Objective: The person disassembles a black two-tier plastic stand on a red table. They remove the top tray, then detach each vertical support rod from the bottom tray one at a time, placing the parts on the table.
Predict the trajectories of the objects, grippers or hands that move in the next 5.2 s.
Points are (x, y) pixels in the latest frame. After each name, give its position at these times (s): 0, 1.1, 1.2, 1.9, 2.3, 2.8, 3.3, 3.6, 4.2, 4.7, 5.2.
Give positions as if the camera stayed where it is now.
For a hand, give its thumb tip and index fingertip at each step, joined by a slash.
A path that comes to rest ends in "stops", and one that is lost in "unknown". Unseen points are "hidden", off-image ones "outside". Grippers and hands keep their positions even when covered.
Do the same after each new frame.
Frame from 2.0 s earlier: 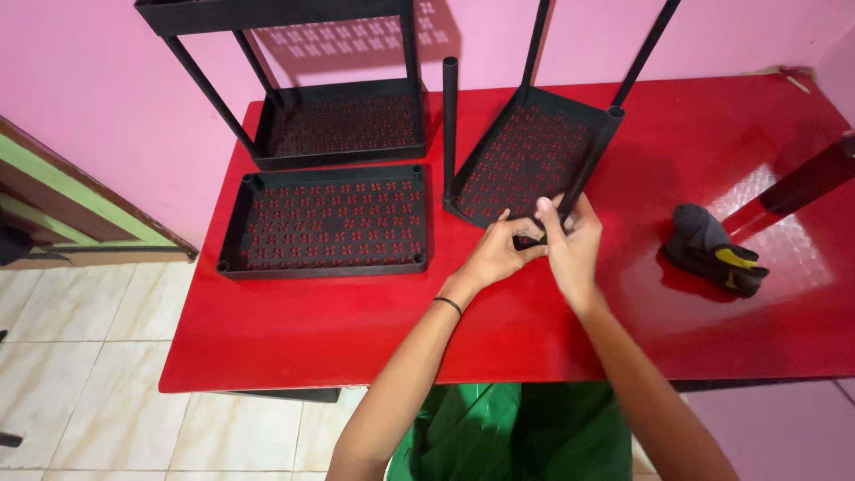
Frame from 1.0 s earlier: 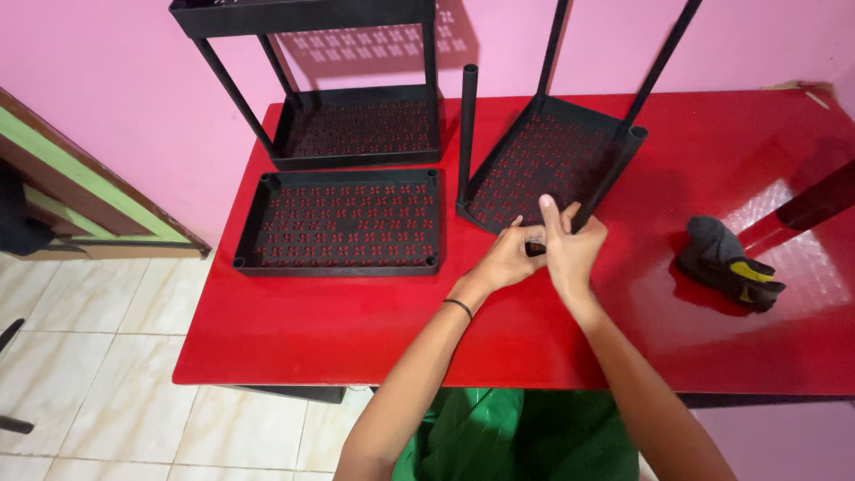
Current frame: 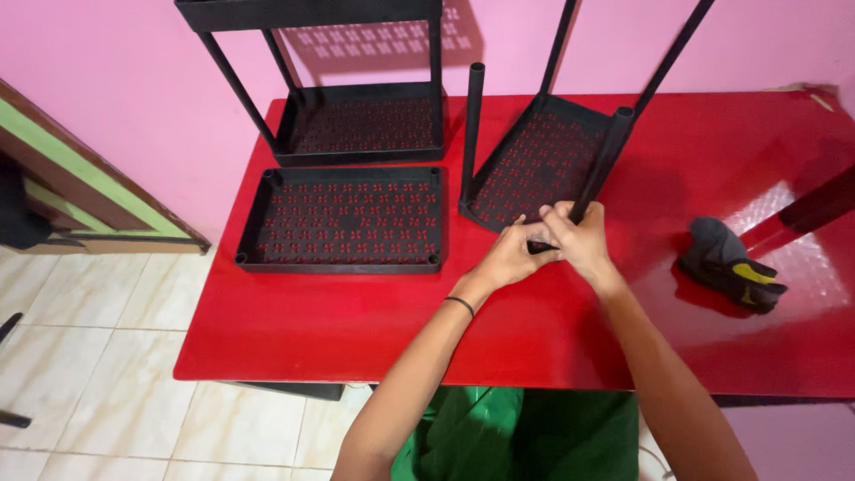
black plastic support rod: (597, 168) (607, 179) (606, 184) (606, 181) (619, 185) (616, 193) (607, 177) (611, 186) (607, 177) stops
right hand: (544, 210)/(571, 234) (552, 215)/(559, 223) (548, 209)/(564, 231) (554, 207)/(563, 223) (551, 211)/(576, 239) (556, 203)/(568, 237) (553, 209)/(563, 225) (549, 201)/(567, 234) (558, 212)/(562, 220) (546, 208)/(570, 237) (555, 214)/(561, 227)

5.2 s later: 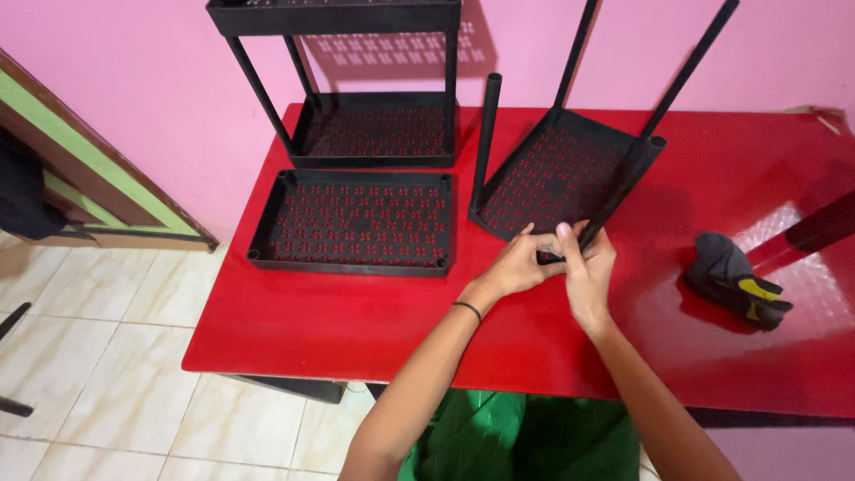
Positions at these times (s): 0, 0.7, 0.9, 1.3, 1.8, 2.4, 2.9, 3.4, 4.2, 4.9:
black perforated tray with a curved cut-out end: (556, 182) (556, 180) (554, 189) (554, 189) (554, 189) (554, 189) (550, 202) (587, 217) (582, 214) (603, 218)
black plastic support rod: (616, 195) (684, 118) (574, 190) (524, 199) (357, 224) (355, 187) stops
black plastic support rod: (486, 140) (486, 140) (486, 140) (486, 140) (486, 140) (486, 140) (486, 140) (486, 140) (597, 224) (583, 213)
left hand: (566, 270)/(566, 257) (571, 268)/(567, 253) (551, 234)/(551, 215) (408, 242)/(397, 229) (320, 274)/(312, 264) (343, 285)/(321, 268) (347, 280)/(321, 269) (509, 322)/(498, 278) (556, 307)/(551, 280) (561, 295)/(562, 263)
right hand: (564, 227)/(569, 241) (598, 176)/(604, 206) (581, 221)/(562, 218) (515, 254)/(514, 232) (379, 237)/(361, 208) (437, 273)/(431, 248) (492, 298)/(500, 259) (574, 302)/(574, 259) (555, 242)/(562, 278) (543, 238)/(555, 270)

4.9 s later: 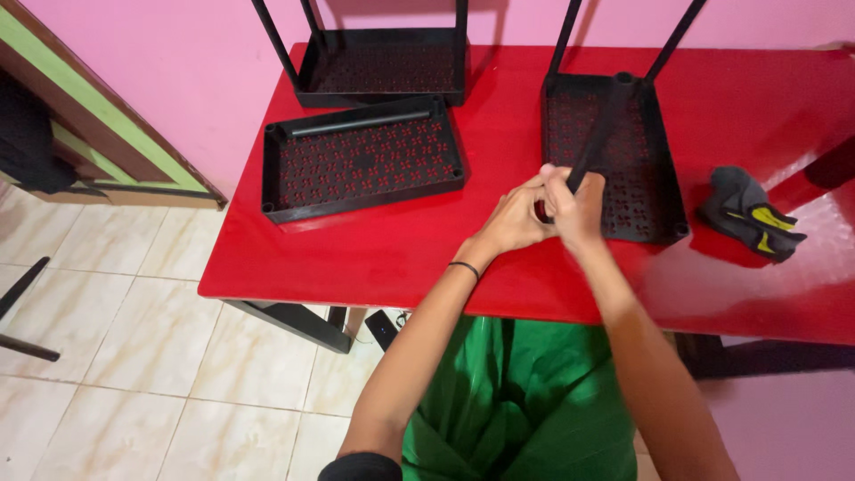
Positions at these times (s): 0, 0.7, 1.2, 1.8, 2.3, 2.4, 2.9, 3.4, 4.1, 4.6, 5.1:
black perforated tray with a curved cut-out end: (611, 158) (611, 157) (608, 152) (607, 150) (603, 142) (604, 143) (600, 143) (599, 141) (604, 139) (597, 141) (598, 143)
black plastic support rod: (590, 147) (600, 138) (580, 141) (595, 135) (590, 134) (591, 133) (590, 132) (596, 128) (588, 131) (593, 128) (596, 130)
left hand: (564, 231)/(566, 199) (557, 223)/(555, 203) (552, 217)/(561, 186) (559, 214)/(552, 195) (555, 213)/(553, 196) (560, 215)/(555, 197) (550, 210)/(550, 184) (558, 214)/(549, 197) (546, 214)/(557, 176) (557, 212)/(554, 174) (552, 215)/(541, 200)
right hand: (548, 172)/(559, 204) (565, 173)/(567, 173) (543, 157)/(559, 186) (565, 170)/(563, 170) (553, 143)/(553, 179) (546, 149)/(556, 182) (557, 165)/(552, 167) (544, 154)/(555, 189) (543, 144)/(560, 184) (550, 167)/(549, 175) (547, 150)/(556, 187)

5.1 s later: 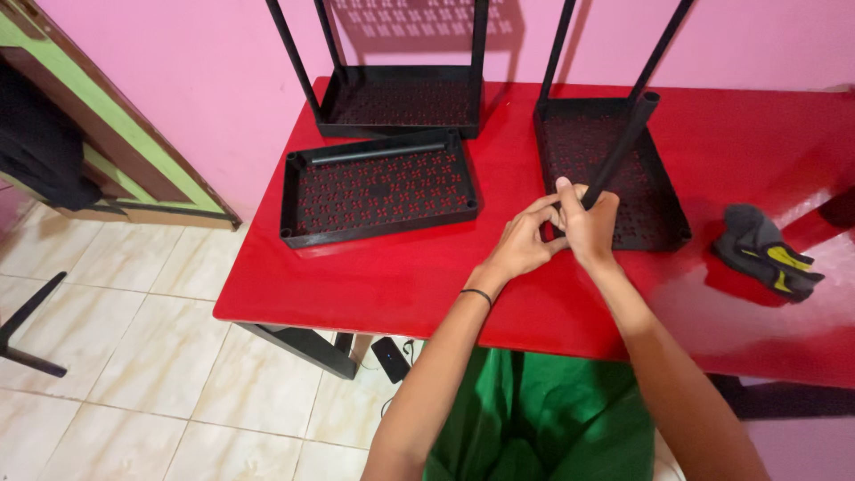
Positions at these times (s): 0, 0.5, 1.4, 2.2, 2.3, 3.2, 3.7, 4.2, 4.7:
left hand: (566, 242)/(555, 227) (573, 240)/(558, 224) (565, 236)/(554, 221) (559, 238)/(554, 221) (554, 240)/(552, 225) (569, 237)/(560, 198) (563, 238)/(566, 209) stops
right hand: (562, 178)/(571, 215) (565, 192)/(567, 210) (564, 176)/(564, 211) (574, 186)/(568, 193) (574, 182)/(566, 196) (560, 191)/(558, 199) (552, 186)/(576, 217) (556, 198)/(586, 221) (580, 188)/(569, 198)

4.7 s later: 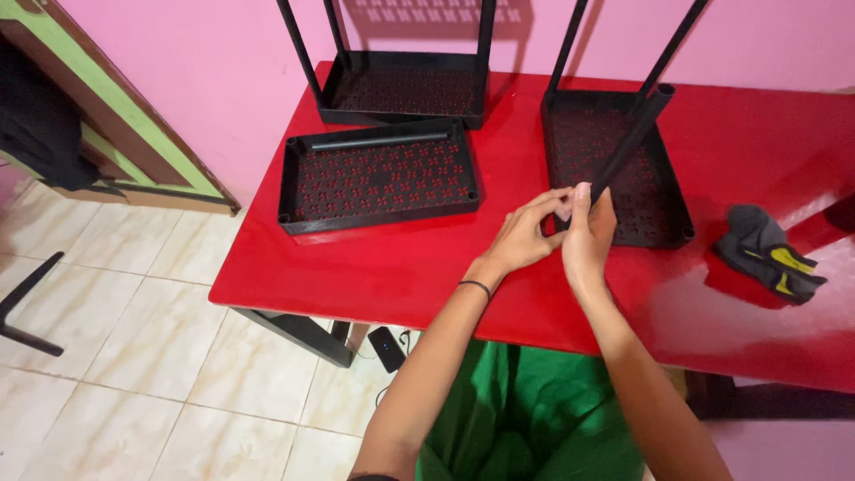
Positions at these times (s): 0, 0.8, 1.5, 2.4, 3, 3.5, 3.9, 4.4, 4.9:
black perforated tray with a curved cut-out end: (616, 167) (613, 168) (615, 168) (616, 165) (618, 170) (620, 167) (615, 160) (556, 187) (556, 187)
black perforated rectangular tray: (379, 176) (379, 176) (379, 176) (379, 176) (379, 176) (379, 176) (379, 176) (379, 189) (354, 184)
black plastic support rod: (620, 154) (615, 151) (614, 154) (619, 153) (620, 149) (617, 149) (538, 132) (409, 196) (386, 147)
left hand: (566, 236)/(571, 204) (575, 237)/(567, 202) (578, 238)/(570, 210) (563, 237)/(570, 197) (574, 236)/(569, 189) (568, 239)/(561, 215) (571, 228)/(561, 191) (405, 236)/(398, 219) (412, 244)/(406, 224)
right hand: (584, 184)/(571, 195) (567, 183)/(579, 209) (554, 190)/(582, 215) (559, 174)/(575, 209) (580, 183)/(574, 199) (557, 176)/(569, 210) (564, 158)/(556, 167) (423, 193)/(419, 179) (422, 201)/(424, 188)

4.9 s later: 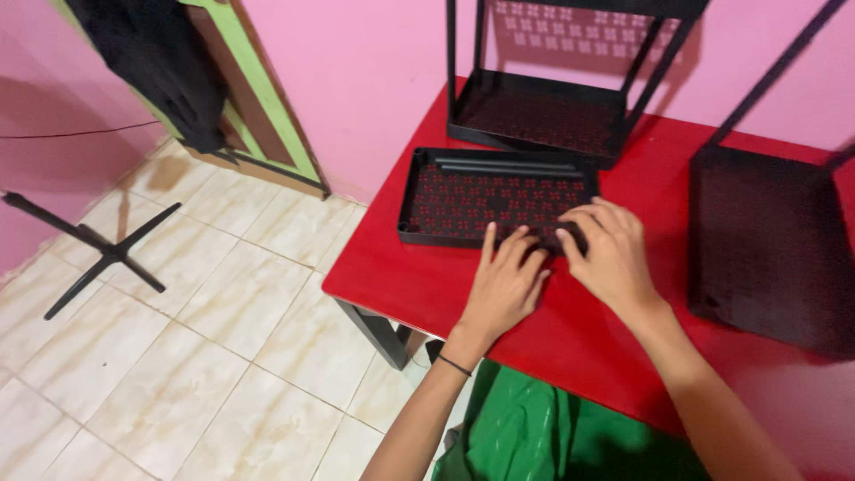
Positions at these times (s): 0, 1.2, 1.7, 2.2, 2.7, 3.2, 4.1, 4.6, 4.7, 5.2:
black perforated tray with a curved cut-out end: (772, 250) outside outside (834, 264) (842, 243) (828, 256) (828, 250) (841, 257) (845, 253) (853, 252)
black perforated rectangular tray: (500, 202) (530, 201) stops
black plastic support rod: (842, 158) (842, 158) (842, 158) (842, 158) outside outside (824, 241) (831, 243) (831, 241) (831, 236)
left hand: (544, 274)/(543, 252) (734, 351)/(742, 301) (704, 309)/(712, 256) (830, 389)/(804, 323) (769, 345)/(765, 284) (734, 343)/(744, 278) (718, 318)/(726, 252) (733, 331)/(721, 258) (730, 332)/(727, 260) (702, 315)/(715, 299)
right hand: (565, 233)/(570, 221) (821, 337)/(829, 311) (763, 378)/(771, 341) outside (817, 306)/(803, 287) (790, 299)/(765, 305) (740, 249)/(732, 289) (733, 263)/(757, 295) (732, 261)/(746, 295) (758, 252)/(742, 273)

